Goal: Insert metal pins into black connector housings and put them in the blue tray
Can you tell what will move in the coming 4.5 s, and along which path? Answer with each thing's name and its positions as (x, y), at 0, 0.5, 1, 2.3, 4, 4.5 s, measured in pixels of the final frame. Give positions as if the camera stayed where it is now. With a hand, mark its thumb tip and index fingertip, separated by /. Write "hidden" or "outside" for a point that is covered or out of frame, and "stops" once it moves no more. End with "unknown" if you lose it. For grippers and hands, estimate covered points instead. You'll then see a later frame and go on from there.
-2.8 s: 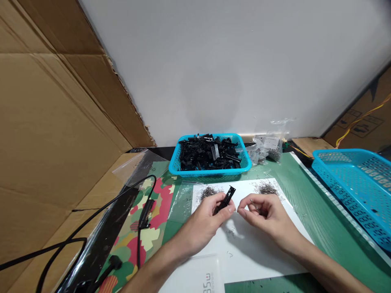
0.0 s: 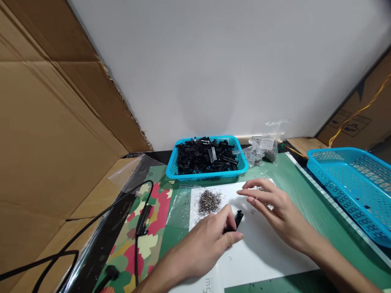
black connector housing: (236, 221) (238, 222) (237, 222) (222, 226) hidden (216, 194)
left hand: (240, 234)/(233, 235) (240, 238)/(234, 236) (237, 238)/(231, 236) (240, 226)/(237, 225) (214, 192)/(219, 202) (224, 202)/(225, 213)
right hand: (250, 198)/(239, 198) (240, 195)/(242, 205) (241, 199)/(244, 214) (207, 209)/(203, 217) (154, 214)/(163, 217) (219, 202)/(224, 206)

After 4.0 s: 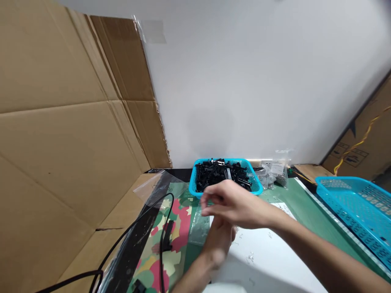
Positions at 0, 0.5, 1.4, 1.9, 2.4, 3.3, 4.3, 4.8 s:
black connector housing: hidden (242, 209) (237, 204) (241, 210) (244, 208) (242, 205) (230, 200) (230, 201)
left hand: (240, 208)/(243, 219) (252, 217)/(251, 229) (248, 211)/(249, 222) (254, 221)/(251, 233) (255, 218)/(253, 230) (254, 216)/(249, 226) (240, 205)/(240, 213) (240, 206)/(240, 214)
right hand: (201, 219)/(207, 223) (247, 216)/(251, 222) (251, 226)/(251, 228) (253, 227)/(252, 230) (252, 222)/(254, 228) (253, 219)/(254, 229) (251, 233)/(244, 232) (253, 234)/(249, 238)

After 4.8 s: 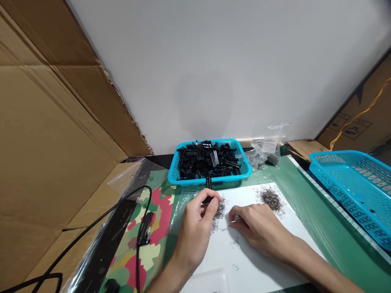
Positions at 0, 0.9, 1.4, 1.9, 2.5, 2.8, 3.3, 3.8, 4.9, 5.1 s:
black connector housing: (208, 190) (224, 201) (223, 197) (222, 197) (222, 193) (232, 201) (236, 201) (243, 209) (240, 216) (241, 219)
thin metal pin tool: hidden (248, 226) (251, 220) (249, 220) (254, 223) (257, 224) (253, 235) (259, 229) (254, 230) (252, 223)
left hand: (219, 196)/(220, 204) (231, 206)/(228, 224) (234, 205)/(230, 221) (233, 205)/(232, 221) (224, 203)/(232, 212) (238, 212)/(226, 191) (241, 217)/(238, 210) (246, 217)/(249, 228) (237, 222)/(238, 216) (234, 224)/(238, 218)
right hand: (236, 220)/(232, 224) (239, 217)/(232, 218) (235, 214)/(234, 217) (229, 216)/(230, 218) (240, 208)/(237, 209) (250, 209)/(243, 211) (256, 219)/(240, 214) (248, 221)/(246, 226) (250, 217)/(245, 222) (249, 219)/(246, 220)

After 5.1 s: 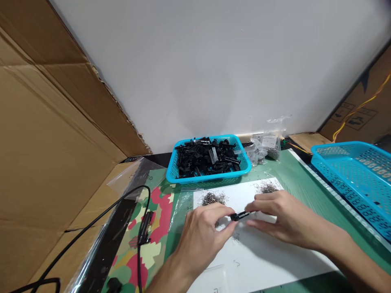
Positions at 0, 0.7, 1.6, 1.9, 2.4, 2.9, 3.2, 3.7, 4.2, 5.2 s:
black connector housing: (241, 216) (235, 217) (233, 217) (234, 218) (238, 204) (227, 195) (230, 196) (242, 211) (251, 234) (238, 209)
thin metal pin tool: (252, 220) (243, 193) (240, 201) (244, 199) (274, 169) (260, 200) (260, 200) (267, 219) (266, 230) (259, 186)
left hand: (233, 221)/(238, 215) (226, 222)/(231, 223) (225, 220)/(232, 220) (226, 220)/(231, 224) (229, 216)/(231, 213) (231, 207)/(229, 205) (232, 210)/(232, 206) (240, 213)/(241, 223) (247, 221)/(242, 238) (241, 211)/(244, 219)
right hand: (249, 216)/(246, 217) (233, 199)/(238, 207) (233, 204)/(236, 216) (234, 204)/(238, 216) (265, 175)/(261, 184) (260, 213)/(258, 212) (262, 212)/(262, 216) (253, 217)/(252, 225) (253, 224)/(248, 232) (253, 198)/(254, 205)

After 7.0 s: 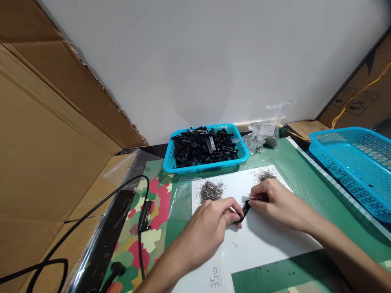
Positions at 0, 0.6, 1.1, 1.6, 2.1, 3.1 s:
black connector housing: (244, 211) (241, 202) (240, 203) (241, 203) (241, 203) (248, 196)
thin metal pin tool: (251, 198) (252, 183) (253, 171) (250, 174) (249, 177) hidden
left hand: (236, 212)/(243, 220) (235, 209)/(239, 218) (234, 210)/(239, 219) (233, 212)/(236, 222) (234, 212)/(237, 222) (244, 220)/(237, 188)
right hand: (253, 200)/(265, 209) (250, 182)/(247, 190) (246, 175)/(247, 183) (244, 180)/(247, 189) (245, 182)/(248, 193) (248, 199)/(245, 198)

